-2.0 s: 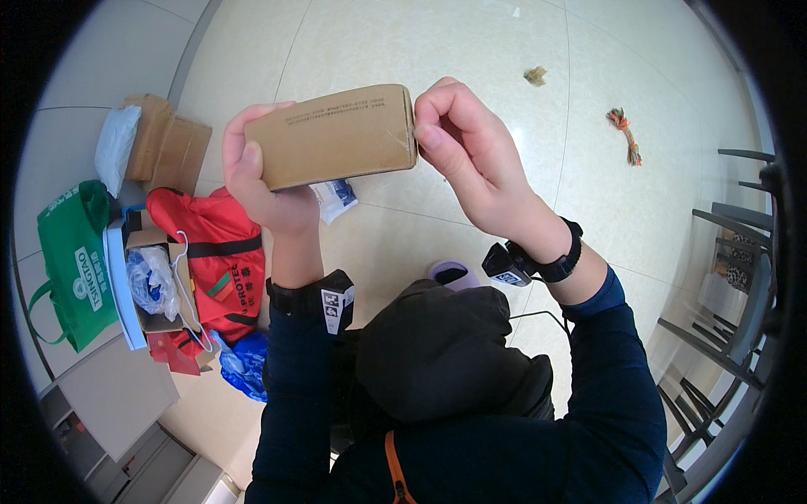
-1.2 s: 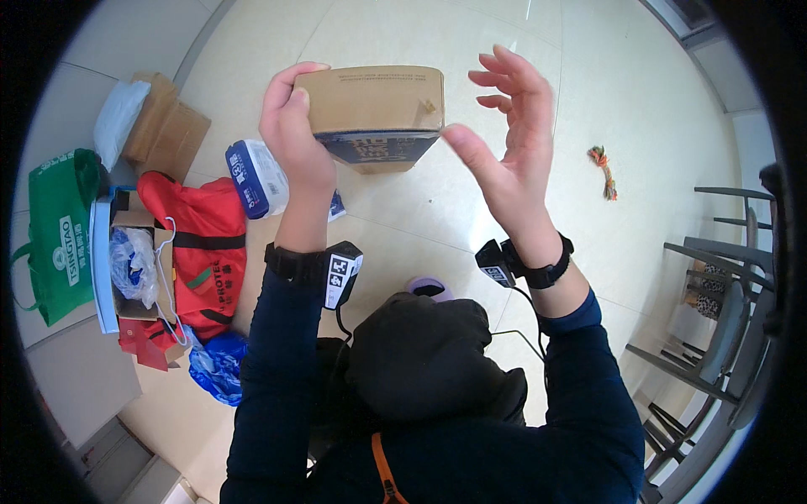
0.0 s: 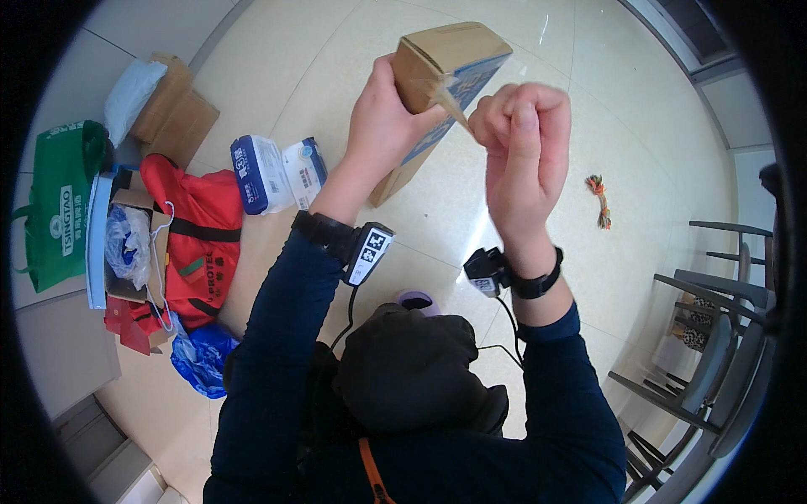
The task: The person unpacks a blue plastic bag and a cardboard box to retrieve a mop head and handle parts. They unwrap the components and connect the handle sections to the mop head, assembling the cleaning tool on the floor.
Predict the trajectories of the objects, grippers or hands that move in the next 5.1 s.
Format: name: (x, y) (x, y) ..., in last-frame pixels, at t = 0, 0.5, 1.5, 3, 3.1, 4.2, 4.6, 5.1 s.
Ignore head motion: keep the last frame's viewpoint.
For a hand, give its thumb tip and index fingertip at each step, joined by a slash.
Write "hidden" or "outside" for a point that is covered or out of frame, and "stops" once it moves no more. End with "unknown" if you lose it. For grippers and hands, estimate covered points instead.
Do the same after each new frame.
long cardboard box with blue label: (439, 94) (503, 119) (437, 60) (390, 49) (394, 50) (406, 61) (379, 44) (429, 83)
strip of packing tape: (454, 107) (522, 153) hidden (518, 148) (511, 150) (507, 170) (505, 177) (505, 177)
left hand: (448, 110)/(405, 67) (506, 160)/(499, 105) (449, 81)/(405, 45) (372, 59)/(362, 21) (376, 60)/(367, 22) (373, 42)/(375, 7) (370, 31)/(355, 4) (393, 54)/(414, 76)
right hand: (520, 115)/(508, 114) (553, 111)/(547, 131) (454, 94)/(475, 114) (537, 161)/(539, 165) (530, 161)/(530, 165) (478, 77)/(444, 88) (400, 72)/(372, 89) (465, 80)/(493, 29)

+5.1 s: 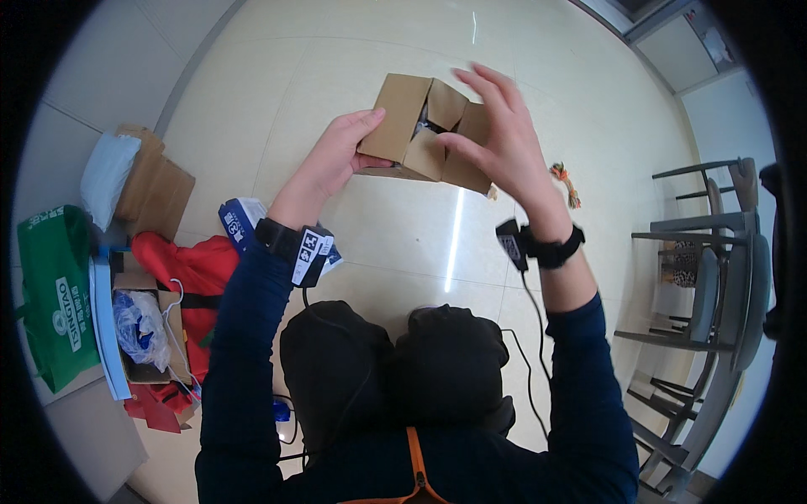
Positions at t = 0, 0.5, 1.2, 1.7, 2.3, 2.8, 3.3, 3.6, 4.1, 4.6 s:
long cardboard box with blue label: (419, 131) (427, 174) (434, 142) (428, 149) (399, 154) (355, 120) (275, 82) (300, 115) (290, 100) (311, 106)
plastic-wrapped bundle of handle sections: hidden (438, 159) (459, 128) (459, 136) (444, 135) (457, 163) (413, 197) (409, 238) (398, 242) (392, 238)
left hand: (381, 107)/(399, 123) (384, 135)/(403, 149) (406, 119)/(425, 130) (412, 127)/(432, 135) (356, 165)/(369, 183) (319, 107)/(339, 107) (259, 69)/(253, 69) (289, 111)/(283, 110) (277, 97)/(261, 92) (335, 137)/(318, 111)
right hand: (451, 125)/(469, 78) (458, 122)/(445, 132) (445, 176)/(466, 145) (481, 161)/(491, 142) (435, 147)/(442, 117) (480, 181)/(493, 175) (464, 258)/(478, 260) (443, 303)/(450, 299) (439, 315)/(444, 313) (425, 275)/(424, 270)

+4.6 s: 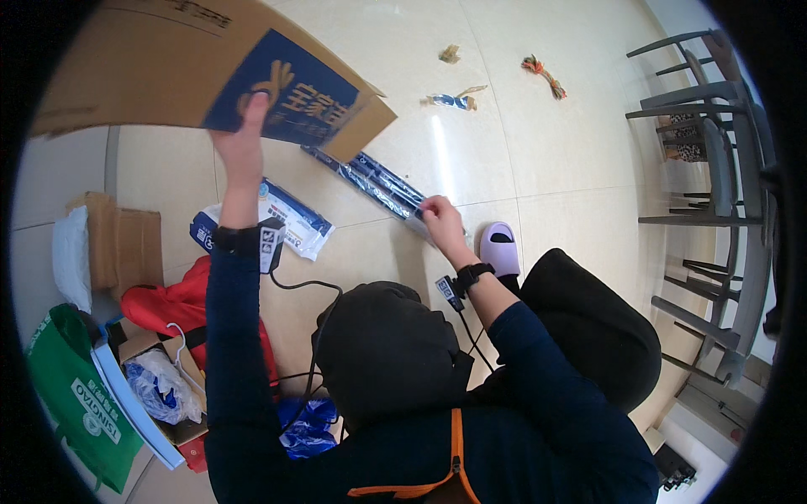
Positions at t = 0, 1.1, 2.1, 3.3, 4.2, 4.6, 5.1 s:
long cardboard box with blue label: (227, 76) (290, 94) (267, 90) (275, 127) (279, 111) (170, 108) (211, 92)
flat gray and white mop head: hidden hidden hidden hidden (370, 146) (354, 125) (452, 138)
left hand: (265, 95)/(238, 79) (230, 73)/(264, 63) (208, 74)/(235, 63) (216, 98)/(244, 86) (234, 82)/(251, 82) (136, 124)/(147, 115) (156, 102)/(181, 85)
right hand: (427, 211)/(425, 205) (360, 118)/(337, 114) (379, 97)/(334, 100) (362, 144)/(347, 146) (347, 147)/(335, 147) (487, 149)/(472, 157) (498, 185)/(494, 190)

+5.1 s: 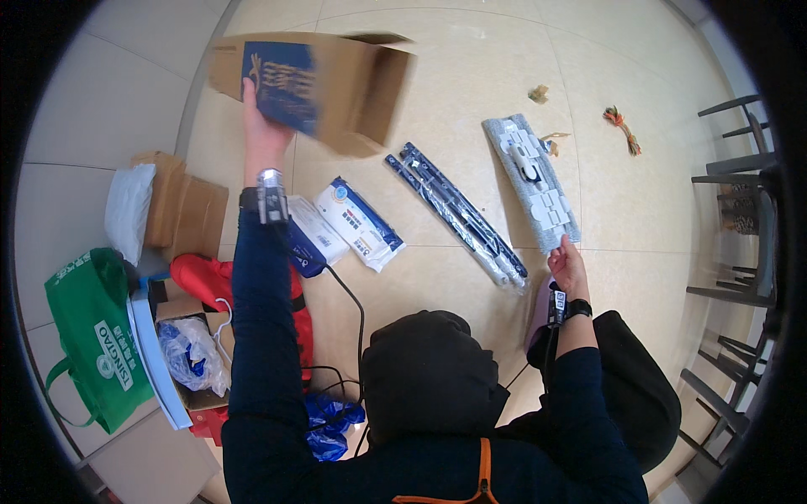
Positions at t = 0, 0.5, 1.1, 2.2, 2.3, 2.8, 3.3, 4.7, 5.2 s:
long cardboard box with blue label: (306, 86) (362, 74) (264, 180) (124, 399) (130, 391) (136, 358) stops
flat gray and white mop head: (532, 180) (512, 178) (513, 181) (505, 176) stops
left hand: (248, 83)/(275, 72) (377, 90)/(328, 66) (223, 148)/(232, 145) (125, 384)/(94, 368) (144, 386)/(117, 371) (220, 432)/(208, 441) (341, 402)/(331, 409) unknown
right hand: (567, 234)/(561, 238) (543, 234)/(540, 235) (548, 236)/(548, 240) (490, 182)/(501, 173) (491, 182)/(500, 174) (493, 178)/(495, 168) (465, 183)/(475, 174) (505, 187)/(509, 180) (560, 132)/(563, 134)

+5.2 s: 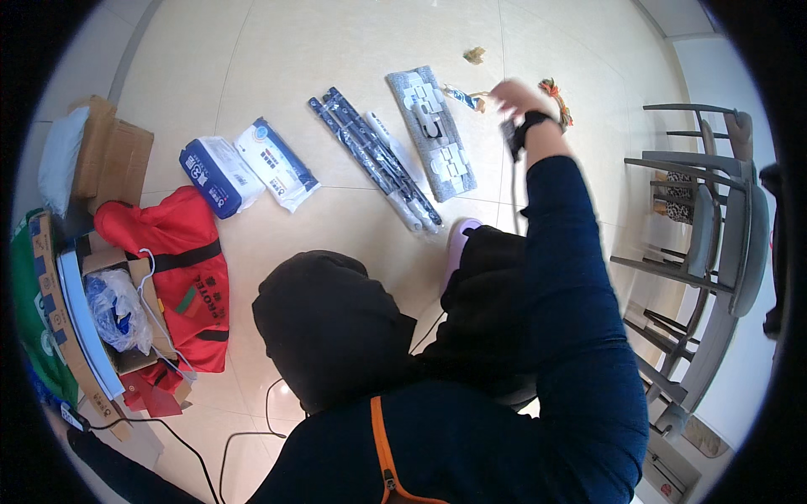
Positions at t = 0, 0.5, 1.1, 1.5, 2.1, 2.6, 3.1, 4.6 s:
flat gray and white mop head: (431, 132) (431, 132) (429, 134) (429, 130) (440, 143) (454, 138) (450, 135) (443, 133)
right hand: (490, 90)/(493, 93) (475, 149)/(490, 140) (439, 158)/(451, 153) (410, 135)/(420, 115) (425, 146)/(432, 128) (467, 129)/(472, 108) (459, 137)/(467, 119) (399, 168)/(406, 151)

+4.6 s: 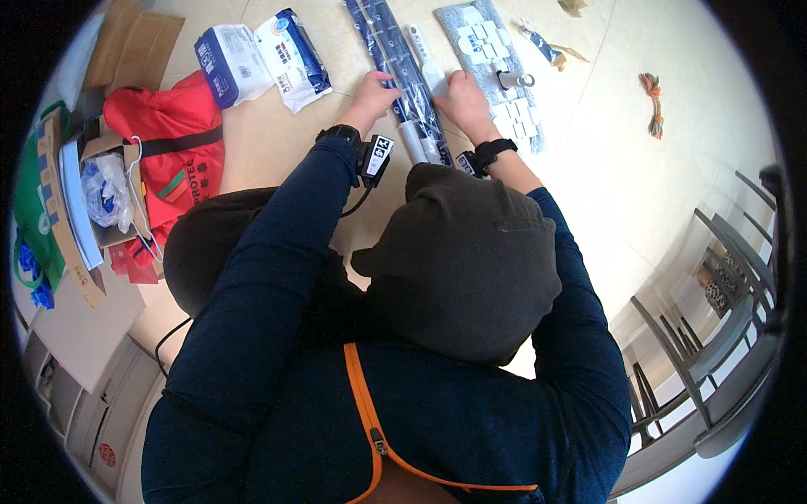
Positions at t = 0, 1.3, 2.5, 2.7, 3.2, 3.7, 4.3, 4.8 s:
plastic-wrapped bundle of handle sections: (400, 78) (397, 73) (404, 24) (409, 17) (411, 63) (429, 86) (384, 94) (348, 82)
small white plastic scraper: (427, 60) (328, 37) stops
dark blue handle pole: hidden hidden hidden hidden hidden hidden (503, 32) (582, 46)
left hand: (399, 89)/(389, 83) (391, 41)/(367, 37) (420, 36)/(416, 29) (423, 31)/(420, 24) (425, 85)/(421, 71) (430, 113)/(433, 101) (387, 97)/(382, 84) (365, 78)/(373, 70)
right hand: (436, 96)/(451, 80) (421, 87)/(421, 82) (423, 96)/(421, 72) (425, 89)/(425, 67) (427, 119)/(432, 107) (486, 29)/(494, 34) (632, 11)/outside (685, 132)/(672, 102)

